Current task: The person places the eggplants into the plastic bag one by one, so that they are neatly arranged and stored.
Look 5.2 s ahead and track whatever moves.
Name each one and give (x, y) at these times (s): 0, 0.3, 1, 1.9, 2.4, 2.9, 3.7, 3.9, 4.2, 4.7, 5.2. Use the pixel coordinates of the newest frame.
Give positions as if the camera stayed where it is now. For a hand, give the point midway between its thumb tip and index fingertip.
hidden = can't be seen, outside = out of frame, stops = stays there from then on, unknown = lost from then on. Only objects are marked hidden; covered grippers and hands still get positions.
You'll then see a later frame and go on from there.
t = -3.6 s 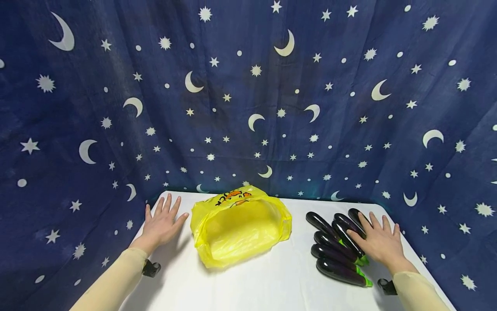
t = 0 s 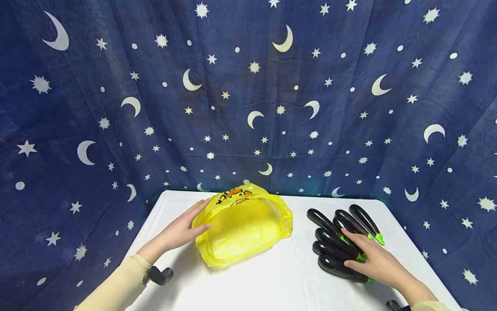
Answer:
dark purple eggplant with green stem: (342, 269) (342, 269) (342, 269) (341, 272) (336, 273) (332, 275) (328, 274) (325, 273) (321, 267) (307, 251) (293, 239)
right hand: (345, 247) (348, 256) (354, 269) (347, 275) (341, 275) (337, 277) (334, 276) (331, 274) (327, 266) (316, 252) (301, 241)

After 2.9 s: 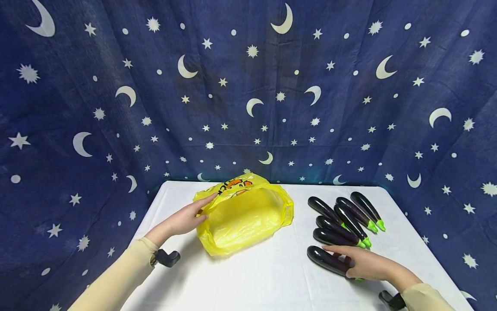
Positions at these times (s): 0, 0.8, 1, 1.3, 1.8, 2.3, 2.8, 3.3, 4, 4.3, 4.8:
dark purple eggplant with green stem: (332, 263) (328, 261) (325, 261) (321, 255) (307, 240) (293, 228) (275, 223) (257, 217) (233, 211) (225, 213) (217, 218)
right hand: (337, 265) (334, 263) (331, 262) (327, 254) (316, 240) (301, 230) (282, 224) (264, 218) (238, 211) (229, 212) (219, 215)

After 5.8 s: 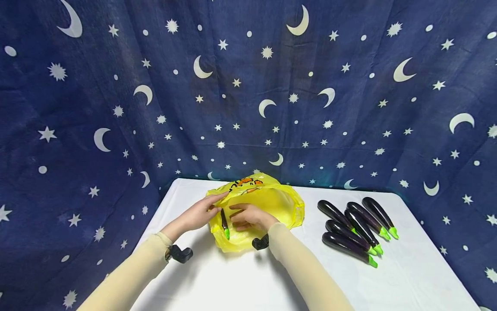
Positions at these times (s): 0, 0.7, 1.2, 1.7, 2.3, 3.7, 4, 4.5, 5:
right hand: (231, 216) (250, 218) (270, 222) (297, 225) (327, 230) (353, 250) (351, 253) (347, 252) (345, 252)

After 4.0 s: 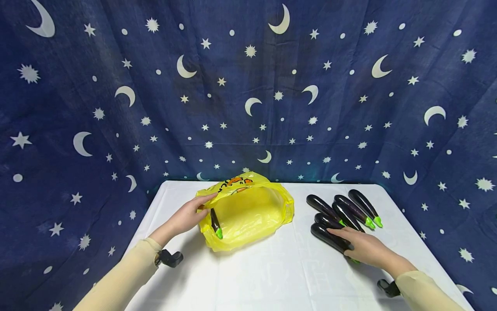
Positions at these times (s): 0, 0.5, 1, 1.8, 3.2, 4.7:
dark purple eggplant with green stem: (334, 240) (331, 241) (331, 240) (330, 239) (324, 230) (285, 213)
right hand: (339, 244) (335, 244) (334, 243) (333, 244) (330, 229) (292, 212)

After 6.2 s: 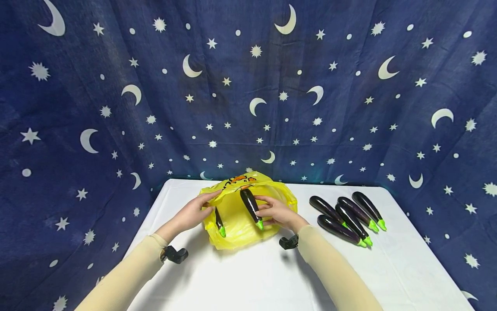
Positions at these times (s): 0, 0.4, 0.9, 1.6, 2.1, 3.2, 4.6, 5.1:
dark purple eggplant with green stem: (251, 206) (240, 204) (231, 207) (226, 210) (222, 213) stops
right hand: (257, 206) (246, 204) (235, 205) (227, 207) (225, 211) (234, 208) (266, 217) (287, 223)

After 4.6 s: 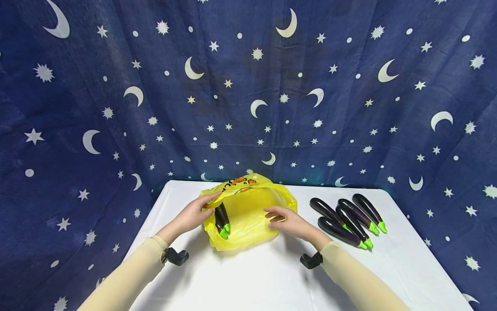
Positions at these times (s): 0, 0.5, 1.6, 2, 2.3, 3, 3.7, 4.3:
right hand: (267, 219) (288, 225) (332, 221) (336, 222) (339, 224) (341, 226) stops

